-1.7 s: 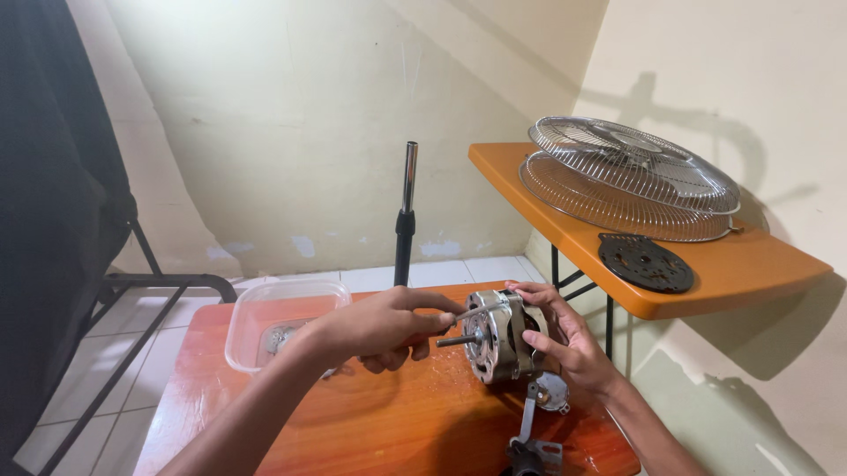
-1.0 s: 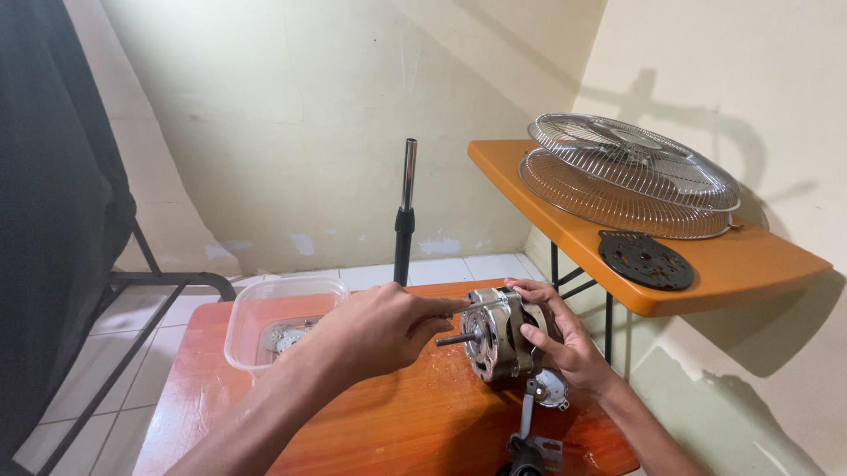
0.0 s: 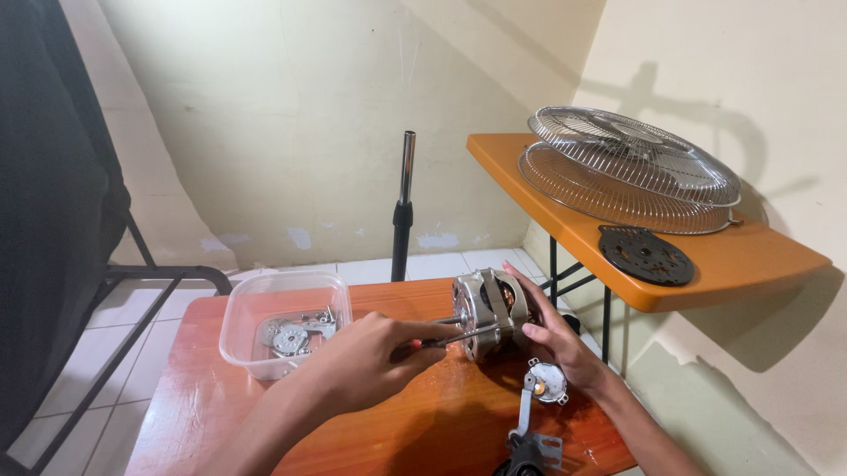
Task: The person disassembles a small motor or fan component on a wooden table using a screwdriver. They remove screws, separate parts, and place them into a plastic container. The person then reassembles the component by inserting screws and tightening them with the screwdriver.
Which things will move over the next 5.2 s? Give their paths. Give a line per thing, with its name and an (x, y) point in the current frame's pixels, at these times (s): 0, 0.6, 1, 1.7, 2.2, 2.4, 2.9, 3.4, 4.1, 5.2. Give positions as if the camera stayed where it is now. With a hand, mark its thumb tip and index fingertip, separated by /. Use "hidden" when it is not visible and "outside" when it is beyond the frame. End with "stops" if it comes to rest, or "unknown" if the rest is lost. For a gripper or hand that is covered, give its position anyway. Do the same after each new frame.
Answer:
left hand: (435, 355)/(457, 331) (437, 359)/(456, 337) (436, 357)/(455, 337) (437, 350)/(437, 340) (435, 356)/(441, 333) (437, 355)/(441, 334) (427, 358)/(431, 336) (429, 365)/(439, 339) (426, 361)/(437, 337) (432, 362)/(440, 346)

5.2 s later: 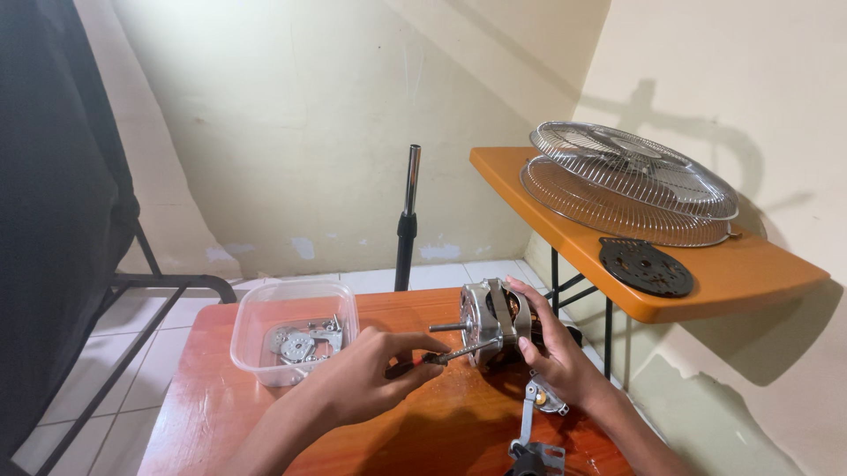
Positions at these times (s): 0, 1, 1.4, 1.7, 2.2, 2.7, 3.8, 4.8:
screwdriver with red and black handle: (441, 358) (441, 351) (441, 349) (440, 352) (437, 305) (443, 306) (447, 310) (455, 306)
left hand: (436, 370)/(443, 353) (447, 366)/(414, 372) (443, 368)/(404, 356) (439, 367)/(429, 359) (439, 317)/(452, 299) (448, 318)/(462, 303) (452, 323)/(467, 302) (444, 324)/(469, 297)

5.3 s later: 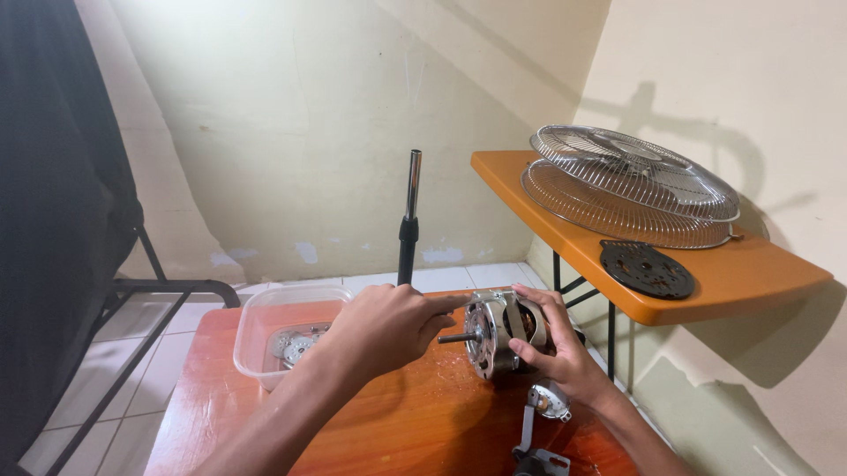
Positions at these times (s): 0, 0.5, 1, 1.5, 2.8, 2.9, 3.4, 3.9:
screwdriver with red and black handle: (457, 305) (442, 308) (446, 309) (444, 304) (433, 333) (434, 336) (435, 352) (434, 351)
metal fan motor: (504, 335) (504, 333) (505, 332) (503, 331) (491, 313) (493, 314) (498, 322) (498, 323)
left hand: (444, 317)/(467, 296) (432, 325)/(448, 305) (434, 319)/(458, 299) (431, 315)/(455, 298) (424, 355)/(448, 322) (425, 356)/(448, 325) (426, 371)/(456, 339) (418, 368)/(453, 343)
right hand: (514, 347)/(515, 291) (512, 350)/(517, 289) (500, 374)/(516, 288) (494, 372)/(514, 288) (483, 332)/(502, 269) (487, 331)/(500, 277) (524, 338)/(513, 286) (519, 346)/(511, 290)

